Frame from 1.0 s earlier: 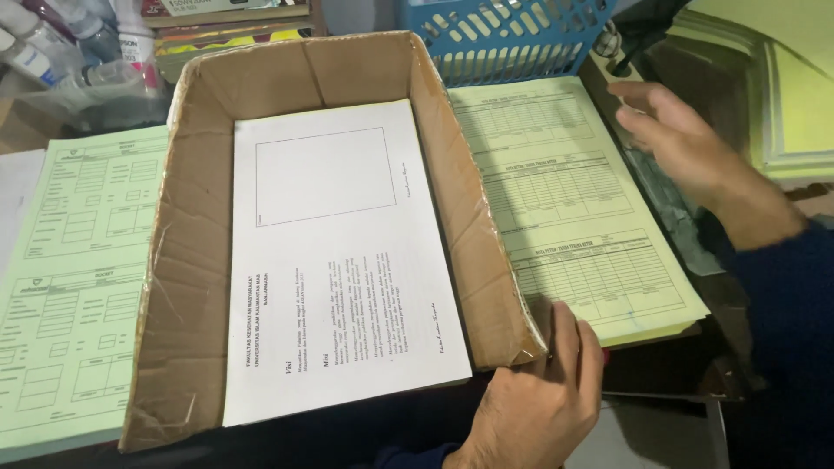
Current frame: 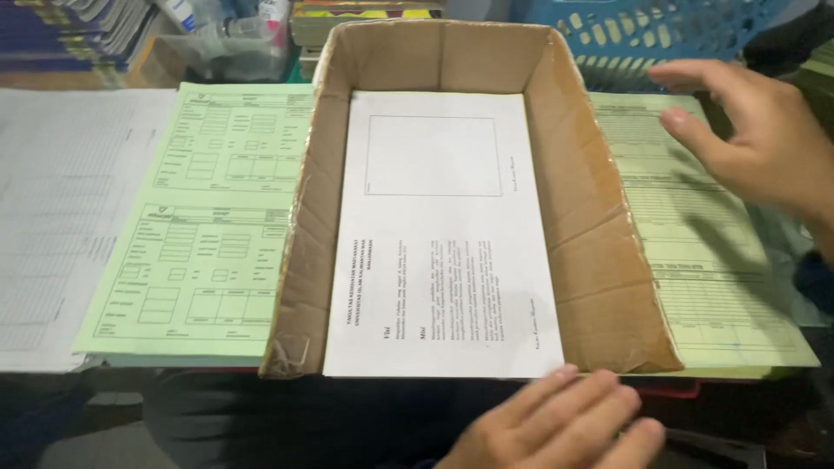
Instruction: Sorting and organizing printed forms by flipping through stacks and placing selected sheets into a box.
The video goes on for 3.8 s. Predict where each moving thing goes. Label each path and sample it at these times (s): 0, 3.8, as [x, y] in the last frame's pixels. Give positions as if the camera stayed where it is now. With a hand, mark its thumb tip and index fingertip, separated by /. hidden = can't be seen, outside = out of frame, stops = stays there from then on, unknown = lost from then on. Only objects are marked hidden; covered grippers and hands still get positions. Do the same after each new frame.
left hand: [640, 443]/[646, 419] [368, 430]/[373, 406]
right hand: [663, 117]/[654, 74] [544, 310]/[534, 254]

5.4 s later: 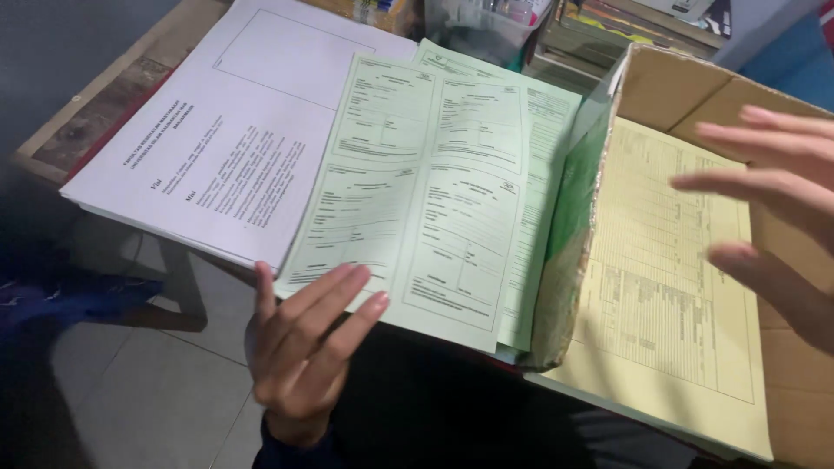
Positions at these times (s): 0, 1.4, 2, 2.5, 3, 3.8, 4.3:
green four-panel form: [420, 189] [465, 176] stops
pale yellow form with flower logo: [665, 267] [665, 267] [665, 267] [750, 297] outside outside outside
left hand: [360, 318]/[386, 299] outside [644, 413]/[676, 399] outside/[829, 463] outside outside outside
right hand: [714, 251]/[683, 175] [652, 151]/[641, 93] outside/[788, 386] outside unknown

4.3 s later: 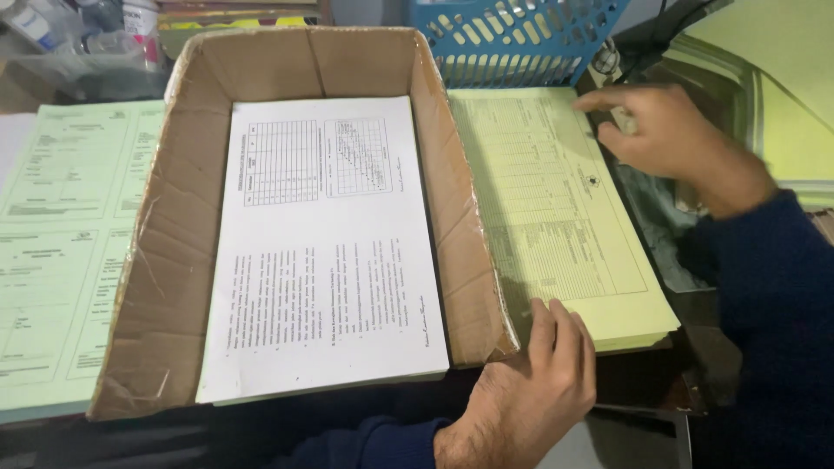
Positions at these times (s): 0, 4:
pale yellow form with flower logo: [554, 211] [425, 116]
left hand: [556, 346]/[567, 312] [204, 395]/[237, 362]
right hand: [606, 131]/[579, 105] [447, 297]/[449, 244]

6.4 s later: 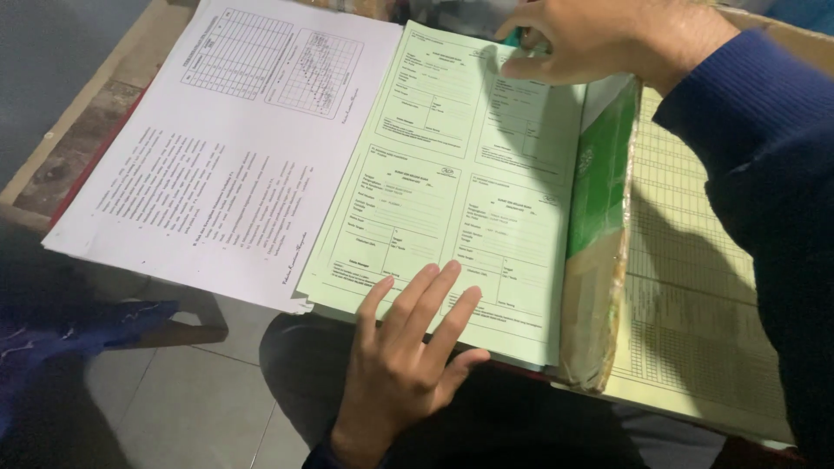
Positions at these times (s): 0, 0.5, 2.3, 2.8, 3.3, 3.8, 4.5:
pale yellow dense grid form: [691, 274] [691, 274] outside outside outside outside outside
left hand: [489, 354]/[476, 291] [494, 351]/[443, 271] outside outside outside outside outside
right hand: [508, 73]/[502, 30] [735, 272]/[703, 181] unknown

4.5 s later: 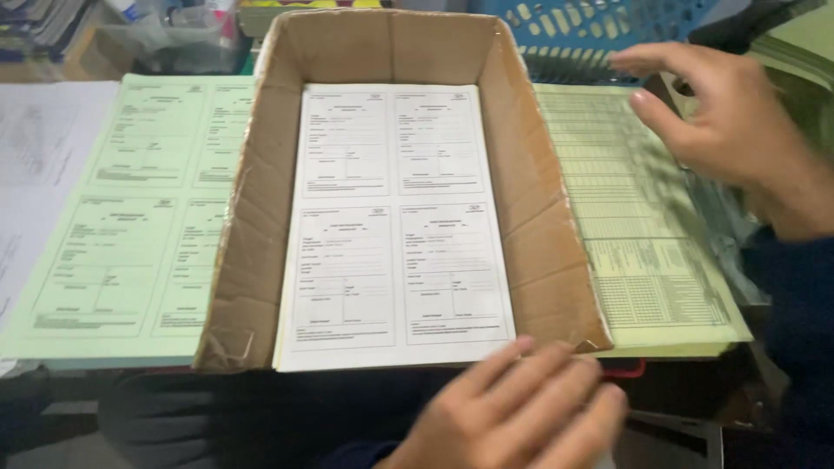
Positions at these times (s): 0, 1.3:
white four-panel form: [394, 211] [328, 269]
left hand: [611, 408]/[604, 395] outside/[250, 439]
right hand: [635, 99]/[619, 63] [502, 317]/[488, 266]

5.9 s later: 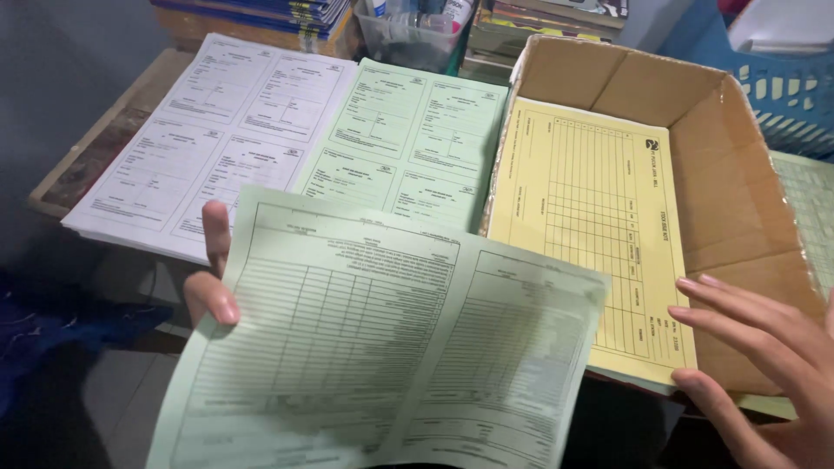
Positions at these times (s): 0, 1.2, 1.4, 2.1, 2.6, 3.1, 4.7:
green two-section checklist form: hidden [340, 204] [333, 214] [376, 204] [381, 186] [398, 182] [398, 182]
bright yellow ruled ledger form: [593, 221] [593, 221] [593, 221] [593, 221] [593, 221] [593, 221] [809, 331]
right hand: [674, 370]/[676, 311] [417, 135]/[419, 93] [430, 133]/[433, 89] [437, 99]/[439, 74] [434, 108]/[433, 81] [517, 98]/[505, 63] outside

